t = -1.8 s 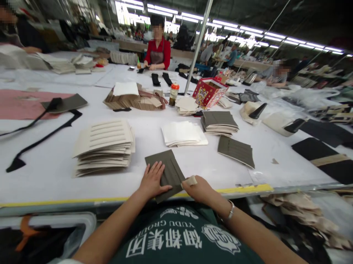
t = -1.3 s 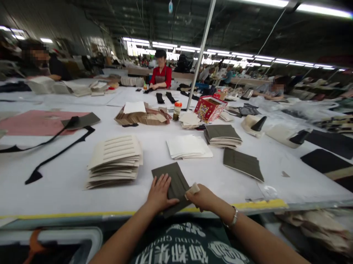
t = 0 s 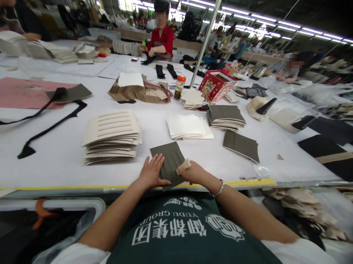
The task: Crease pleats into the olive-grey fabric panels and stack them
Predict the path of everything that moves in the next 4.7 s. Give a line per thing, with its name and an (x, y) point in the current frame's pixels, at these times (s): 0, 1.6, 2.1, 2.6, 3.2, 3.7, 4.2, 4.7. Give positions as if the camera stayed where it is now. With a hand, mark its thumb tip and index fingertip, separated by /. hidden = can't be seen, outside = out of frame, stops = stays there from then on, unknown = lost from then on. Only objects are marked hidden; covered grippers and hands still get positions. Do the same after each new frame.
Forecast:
pleated olive-grey fabric panel: (170, 164) (168, 166) (170, 166) (172, 166) (173, 159) (184, 166) (187, 166) (190, 164)
flat cream creasing tool: (184, 166) (175, 163) (170, 157) (165, 151) (175, 171) (227, 174) (216, 186) hidden
right hand: (179, 168)/(181, 175) (172, 165)/(172, 169) unknown

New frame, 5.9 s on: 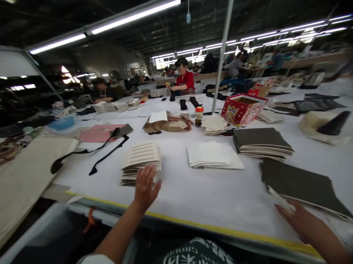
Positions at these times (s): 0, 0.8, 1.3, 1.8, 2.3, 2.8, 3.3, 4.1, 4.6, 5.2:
cream ribbed backing panel: (141, 154) (139, 133) (205, 194) (211, 203) (211, 203) (211, 203) (211, 203) hidden hidden hidden
olive-grey fabric panel with white underside: (213, 153) (213, 153) (213, 151) (211, 157) (207, 164) (212, 190) (212, 187) (204, 189) stops
left hand: (162, 180)/(159, 168) (144, 154)/(143, 142) (208, 205)/(209, 193) (206, 166)/(203, 157) (207, 171)/(208, 167) (205, 190)/(202, 181) (203, 192)/(200, 183) (197, 191)/(193, 182) stops
right hand: (282, 207)/(277, 201) (234, 177)/(235, 172) (201, 159)/(201, 161) unknown

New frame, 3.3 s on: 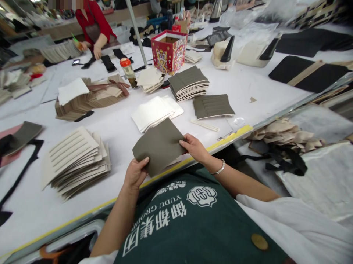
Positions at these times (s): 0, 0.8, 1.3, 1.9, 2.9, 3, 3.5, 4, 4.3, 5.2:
olive-grey fabric panel with white underside: (160, 146) (157, 152) (157, 152) (158, 151) (159, 152) (158, 153) (158, 155) (158, 155) (158, 154) (164, 149)
left hand: (149, 158)/(148, 150) (149, 157)/(145, 152) (148, 158)/(143, 152) (149, 158)/(144, 152) (150, 163)/(146, 159) (150, 165)/(146, 160) (148, 168)/(146, 162) (147, 168)/(146, 162) (145, 172)/(138, 161) (181, 165)/(181, 162)
right hand: (179, 142)/(180, 142) (178, 154)/(183, 155) (176, 153)/(181, 155) (178, 154)/(182, 156) (177, 154)/(181, 155) (177, 155)/(181, 155) (177, 156)/(181, 157) (177, 156)/(181, 158) (176, 156)/(180, 156) (174, 149)/(180, 150)

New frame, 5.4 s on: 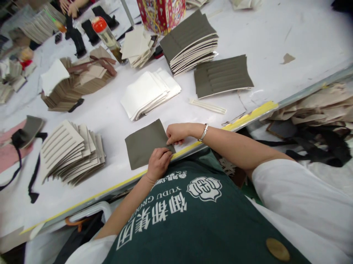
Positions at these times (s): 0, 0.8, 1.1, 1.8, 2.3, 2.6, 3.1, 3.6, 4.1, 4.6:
right hand: (167, 146)/(173, 146) (167, 144)/(173, 146) (167, 144)/(172, 145) (170, 150)/(174, 152) (167, 146)/(171, 149) (170, 147)/(172, 147) (170, 146)/(171, 147) (168, 143)/(170, 144) (167, 140)/(167, 139) (166, 133)/(166, 134)

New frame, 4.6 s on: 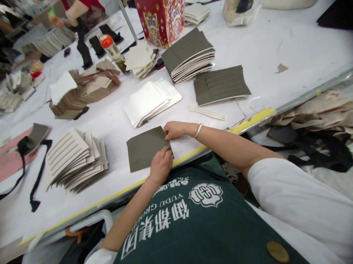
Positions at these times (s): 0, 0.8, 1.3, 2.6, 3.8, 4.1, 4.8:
olive-grey fabric panel with white underside: (149, 149) (147, 149) (147, 150) (142, 153) (144, 149) (145, 151) (142, 152)
left hand: (172, 156)/(172, 155) (172, 156)/(170, 154) (149, 158)/(153, 153) (148, 166)/(149, 163) (149, 155)/(146, 151) (146, 150)/(144, 147) (137, 144)/(139, 137)
right hand: (168, 139)/(168, 140) (166, 132)/(165, 132) (168, 129)/(166, 125) (155, 163)/(152, 161) (154, 152)/(155, 148) (153, 148)/(154, 145) (146, 146)/(146, 146)

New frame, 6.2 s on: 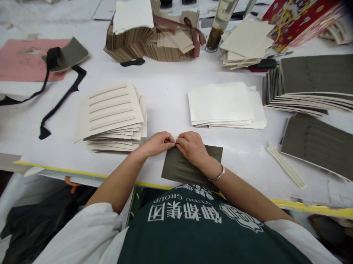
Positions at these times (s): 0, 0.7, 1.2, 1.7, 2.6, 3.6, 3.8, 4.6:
left hand: (173, 146)/(173, 145) (173, 148)/(173, 149) (173, 147)/(170, 150) (171, 148)/(170, 150) (168, 152)/(178, 143) (190, 160)/(190, 148) (187, 155)/(186, 144) (186, 146)/(188, 147)
right hand: (177, 144)/(177, 144) (176, 146)/(176, 147) (175, 146)/(176, 148) (174, 149)/(176, 149) (195, 164)/(188, 157) (201, 158)/(195, 152) (197, 158)/(190, 151) (196, 159)/(189, 151)

